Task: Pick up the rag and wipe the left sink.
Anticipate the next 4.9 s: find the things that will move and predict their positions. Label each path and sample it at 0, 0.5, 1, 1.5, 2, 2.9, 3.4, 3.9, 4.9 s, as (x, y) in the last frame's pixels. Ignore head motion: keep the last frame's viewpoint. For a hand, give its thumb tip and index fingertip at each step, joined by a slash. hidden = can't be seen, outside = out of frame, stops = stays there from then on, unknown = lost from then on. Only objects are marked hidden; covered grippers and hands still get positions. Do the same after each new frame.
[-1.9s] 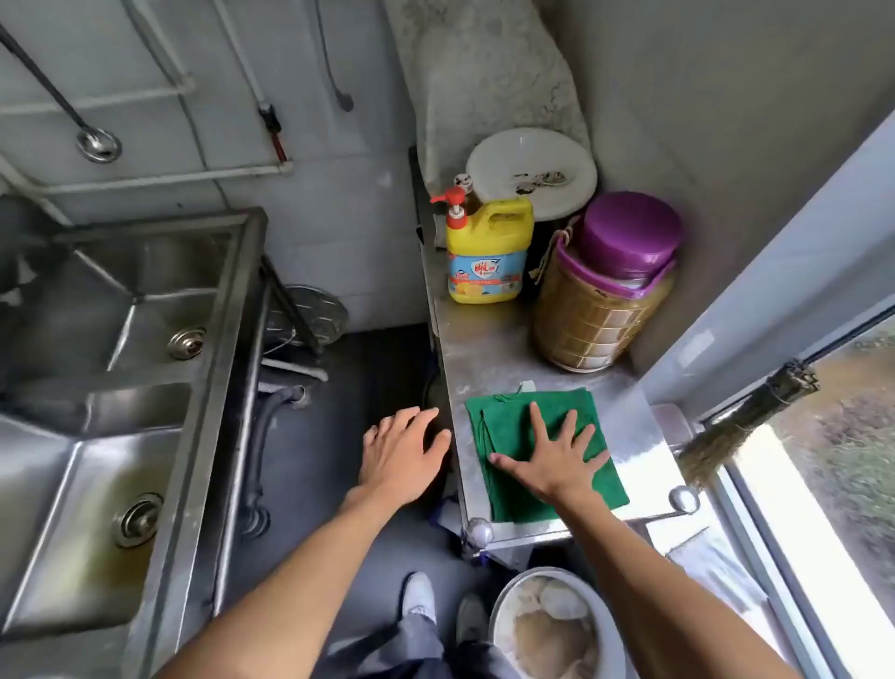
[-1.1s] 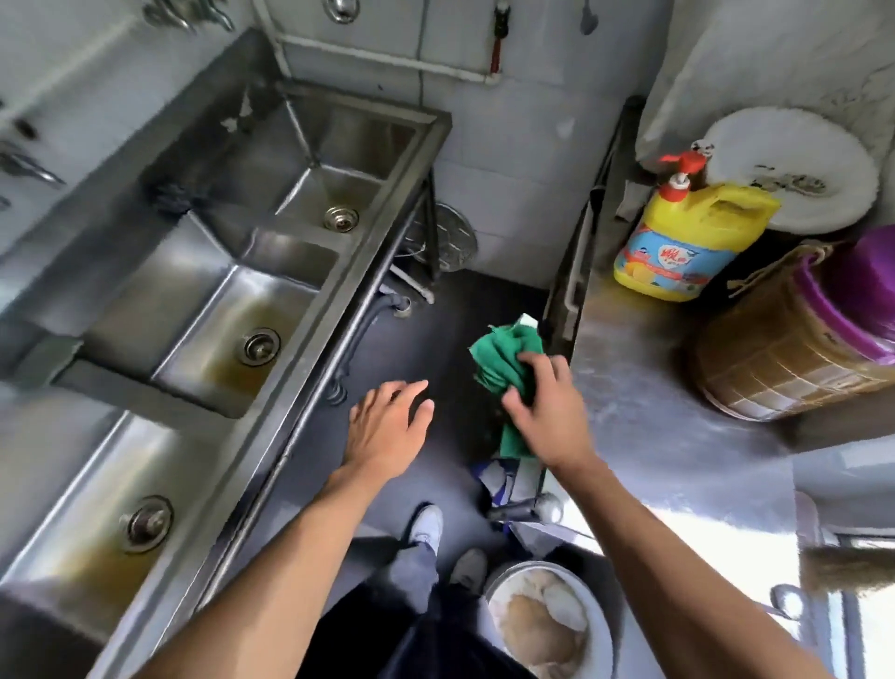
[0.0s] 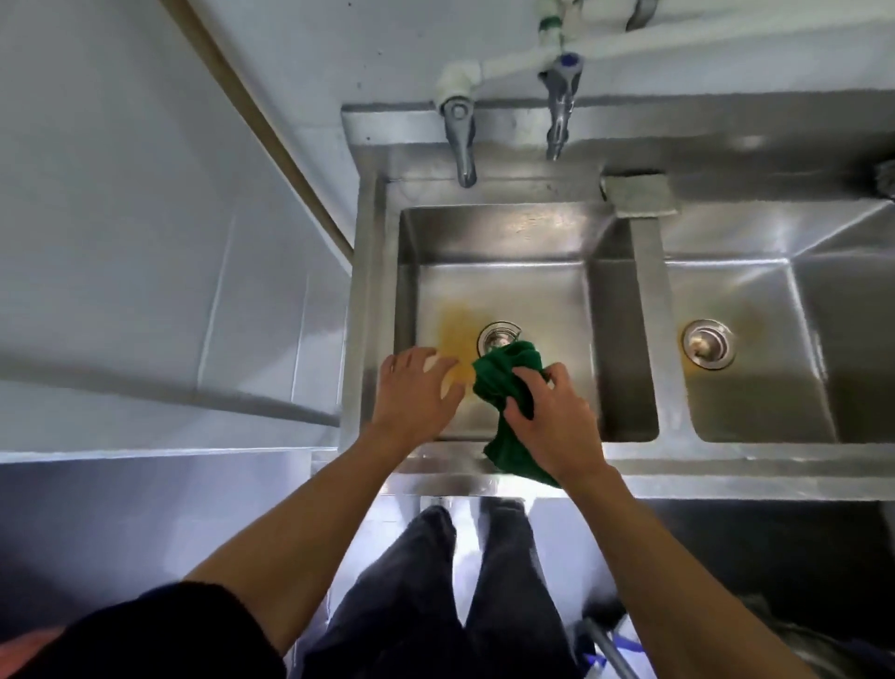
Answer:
green rag: (509, 399) (562, 349) (553, 343) (561, 334) (555, 327) (552, 349) (551, 331) (540, 360) (529, 403)
left hand: (460, 382)/(456, 363) (438, 357)/(426, 350) (422, 370)/(418, 355) (423, 368)/(419, 349) (422, 369)/(415, 346) (419, 369)/(405, 352) stops
right hand: (508, 398)/(518, 371) (560, 349)/(568, 335) (550, 361)/(558, 337) (558, 351)/(561, 313) (551, 336)/(559, 317) (548, 375)/(555, 342) (549, 346)/(550, 317) (548, 395)/(540, 352) (560, 431)/(524, 404)

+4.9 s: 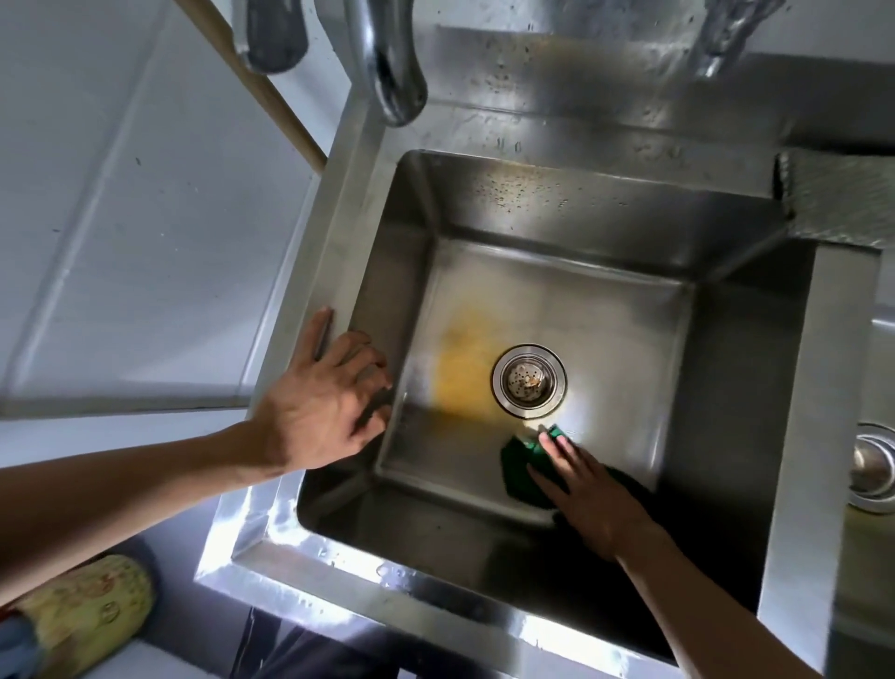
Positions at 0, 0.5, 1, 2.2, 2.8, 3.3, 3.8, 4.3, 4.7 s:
green rag: (545, 473) (546, 479) (520, 480) (485, 465) (475, 443) (464, 439) (465, 433) (457, 421) (453, 391)
right hand: (578, 530)/(537, 473) (580, 528)/(533, 477) (540, 523)/(487, 472) (480, 499)/(458, 473) (462, 459)/(441, 442) (449, 466)/(425, 448) (449, 453)/(424, 433) (451, 434)/(425, 412) (444, 397)/(433, 372)

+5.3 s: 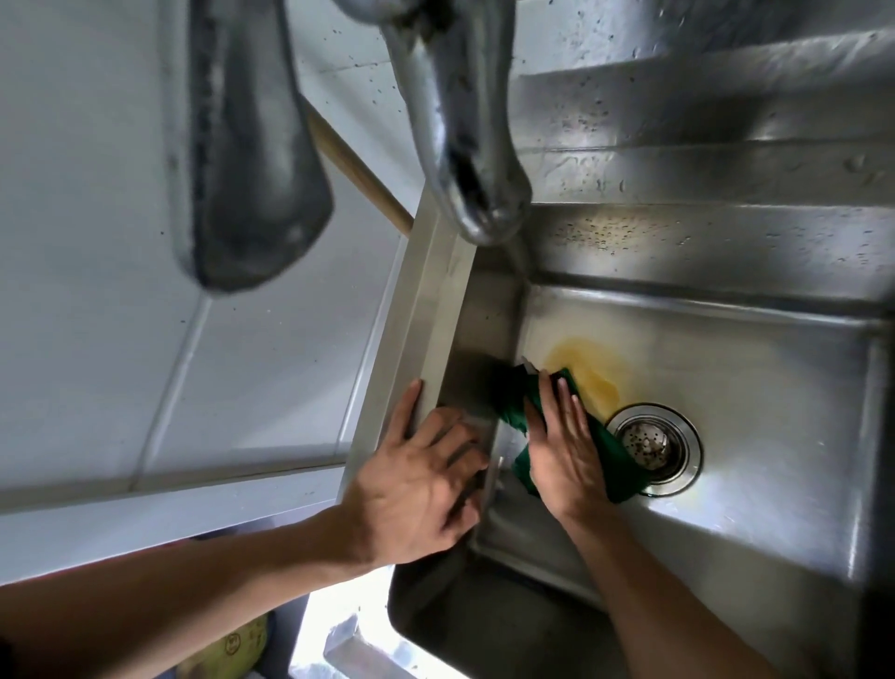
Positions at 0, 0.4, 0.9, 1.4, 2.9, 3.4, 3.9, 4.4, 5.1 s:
green rag: (559, 431) (558, 404) (567, 380) (593, 352) (785, 366) (778, 362) (728, 351) (541, 426) (566, 484)
right hand: (547, 445)/(536, 398) (534, 428)/(530, 391) (538, 406)/(539, 363) (579, 397)/(579, 340) (748, 397)/(778, 336) (726, 377)/(758, 337) (684, 373)/(701, 336) (525, 468)/(518, 416) (570, 541)/(533, 486)

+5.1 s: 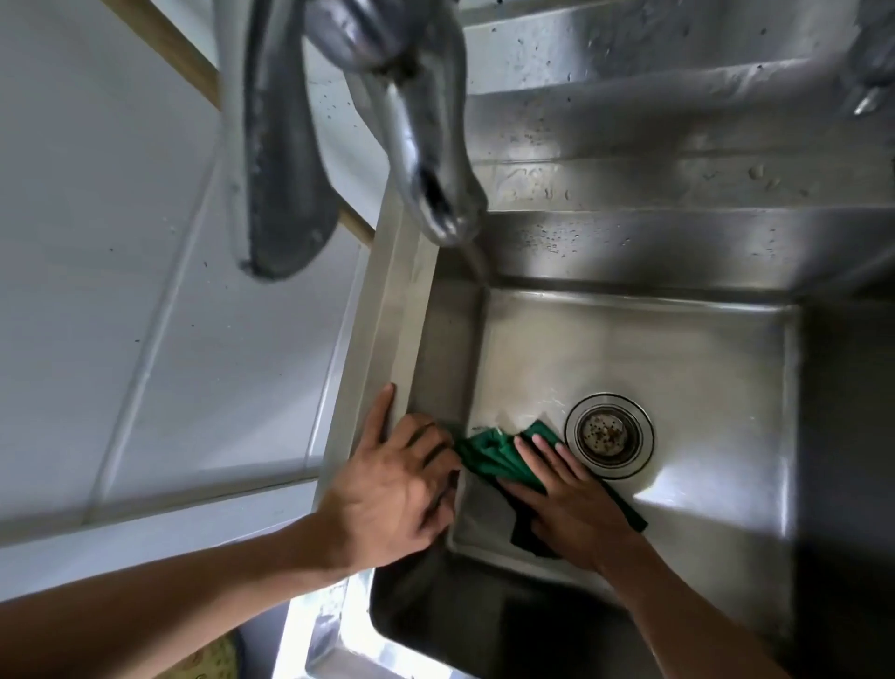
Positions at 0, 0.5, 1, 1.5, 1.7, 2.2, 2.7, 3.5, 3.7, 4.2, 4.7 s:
green rag: (534, 476) (624, 514) (709, 443) (711, 430) (682, 480) (699, 456) (718, 395) (491, 399) (462, 342) (451, 303) (466, 319)
left hand: (443, 495)/(437, 465) (441, 495)/(429, 462) (440, 496)/(428, 464) (438, 495)/(429, 464) (435, 498)/(426, 465) (439, 495)/(428, 464) (439, 503)/(427, 467) (444, 499)/(449, 472) (423, 480)/(429, 445) (420, 484)/(425, 454) (420, 484)/(425, 456)
right hand: (541, 529)/(504, 481) (649, 586)/(601, 523) (685, 494)/(690, 441) (684, 479)/(694, 429) (674, 544)/(664, 482) (702, 523)/(695, 460) (674, 406)/(717, 365) (492, 386)/(503, 345) (464, 329)/(487, 288) (446, 307)/(461, 268) (460, 305)/(474, 284)

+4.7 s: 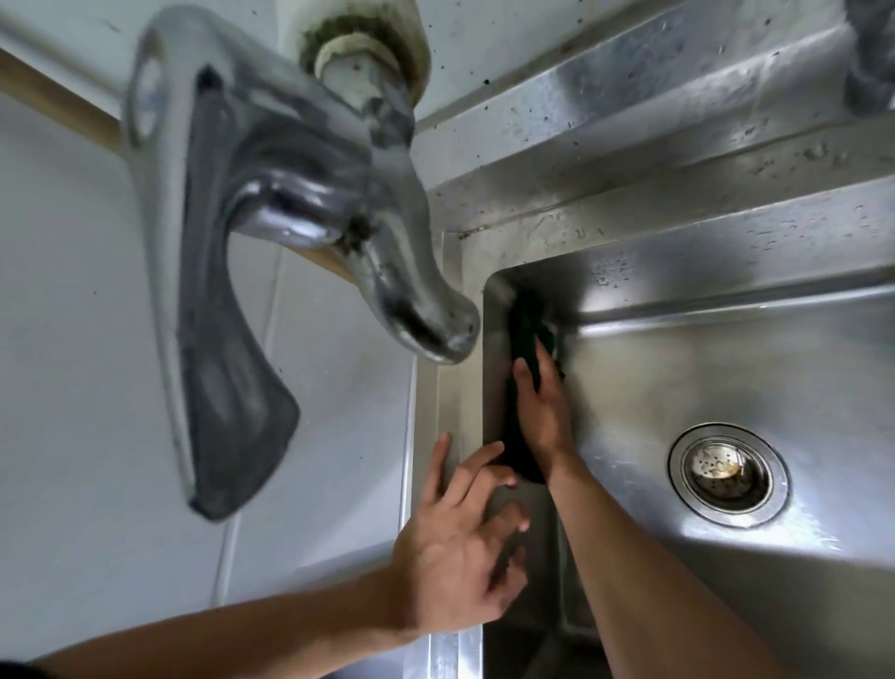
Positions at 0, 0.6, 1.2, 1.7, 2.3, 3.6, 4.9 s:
green rag: (527, 371) (506, 371) (535, 411) (505, 401) (528, 426) (526, 479) (547, 511)
left hand: (513, 561)/(512, 528) (511, 564)/(514, 527) (512, 558)/(514, 529) (510, 558)/(508, 531) (507, 560)/(508, 527) (492, 538)/(503, 519) (491, 534)/(499, 520)
right hand: (517, 359)/(527, 334) (497, 389)/(497, 362) (529, 411)/(531, 382) (506, 433)/(502, 394) (518, 441)/(521, 414) (506, 485)/(515, 443) (520, 529)/(524, 497)

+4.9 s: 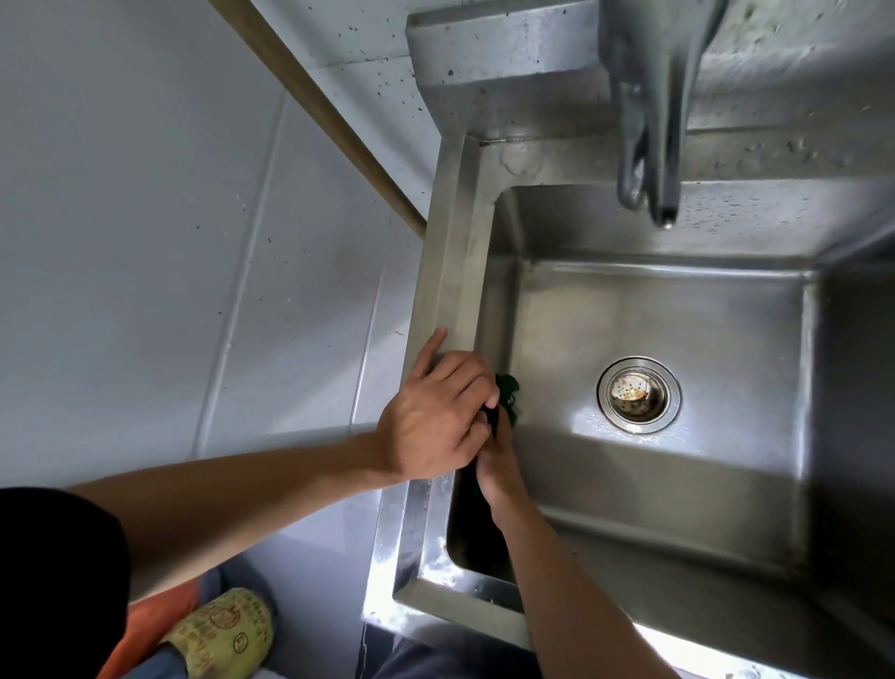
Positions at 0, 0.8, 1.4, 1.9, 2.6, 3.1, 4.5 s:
green rag: (501, 409) (474, 480) (518, 547) (528, 554) (529, 553) (519, 553) (591, 548)
left hand: (473, 412)/(481, 403) (477, 407)/(482, 402) (486, 417)/(485, 408) (471, 466)/(471, 448) (471, 463)/(471, 445) stops
right hand: (477, 420)/(481, 397) (474, 447)/(477, 425) (485, 519)/(489, 523) (503, 540)/(492, 531) (498, 544)/(488, 549) (476, 550)/(472, 548) (545, 538)/(539, 540)

